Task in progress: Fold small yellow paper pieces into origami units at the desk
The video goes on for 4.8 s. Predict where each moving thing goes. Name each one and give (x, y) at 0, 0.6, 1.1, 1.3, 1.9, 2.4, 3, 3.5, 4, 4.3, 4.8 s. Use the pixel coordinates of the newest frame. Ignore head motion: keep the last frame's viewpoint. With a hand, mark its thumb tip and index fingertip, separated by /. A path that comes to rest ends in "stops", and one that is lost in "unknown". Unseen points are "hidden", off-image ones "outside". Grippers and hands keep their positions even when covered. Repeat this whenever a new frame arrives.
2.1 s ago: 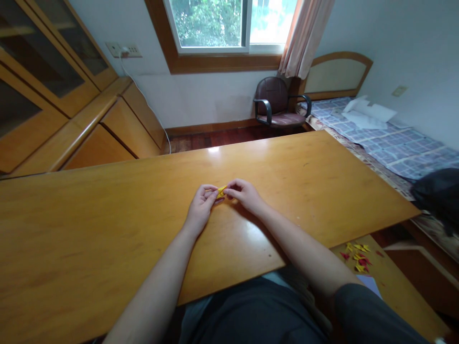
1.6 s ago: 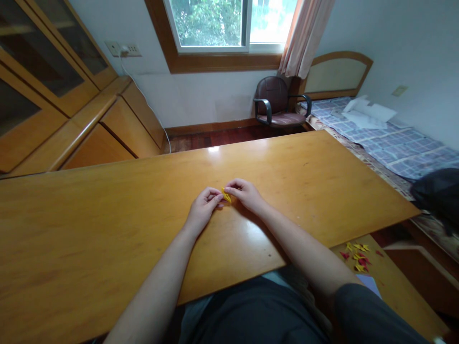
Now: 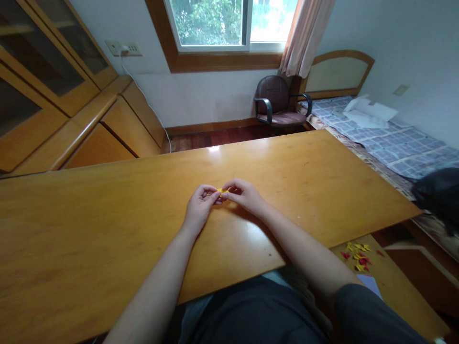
left hand: (220, 193)/(215, 192) (222, 194)/(219, 196) (223, 195)/(220, 198) (223, 195)/(220, 198) (225, 198)/(223, 202) (227, 201)/(223, 205) (228, 200)/(224, 204) (224, 196)/(221, 202) (226, 196)/(224, 204) stops

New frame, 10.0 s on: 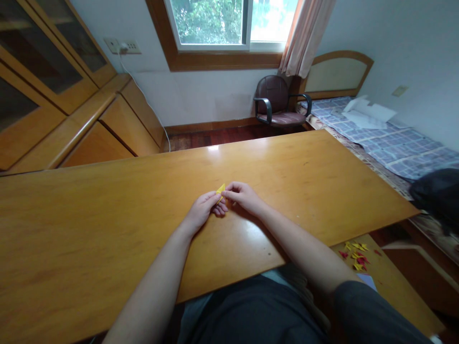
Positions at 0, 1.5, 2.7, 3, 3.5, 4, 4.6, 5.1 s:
left hand: (223, 195)/(223, 204) (229, 199)/(226, 206) (219, 192)/(218, 194) (218, 191)/(217, 195) (221, 194)/(221, 197) (220, 194)/(218, 192) stops

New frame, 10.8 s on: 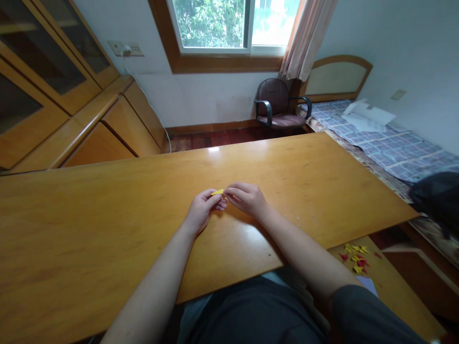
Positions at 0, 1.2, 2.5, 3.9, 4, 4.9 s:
left hand: (223, 195)/(223, 198) (222, 193)/(222, 197) (220, 194)/(224, 199) (218, 191)/(218, 195) (217, 190)/(217, 193) (213, 190)/(214, 185)

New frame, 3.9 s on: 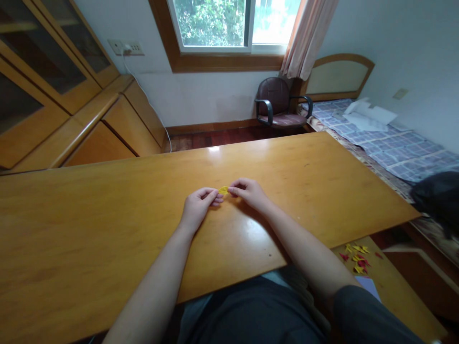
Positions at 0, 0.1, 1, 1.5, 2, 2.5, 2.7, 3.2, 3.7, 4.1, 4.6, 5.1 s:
left hand: (219, 191)/(219, 194) (218, 190)/(217, 193) (213, 189)/(214, 185) (218, 191)/(218, 189) (220, 193)/(220, 192) (220, 194)/(220, 194) (220, 193)/(220, 194) (217, 191)/(216, 192) (218, 190)/(217, 193) (219, 191)/(218, 191) (220, 193)/(220, 195) (219, 190)/(217, 196)

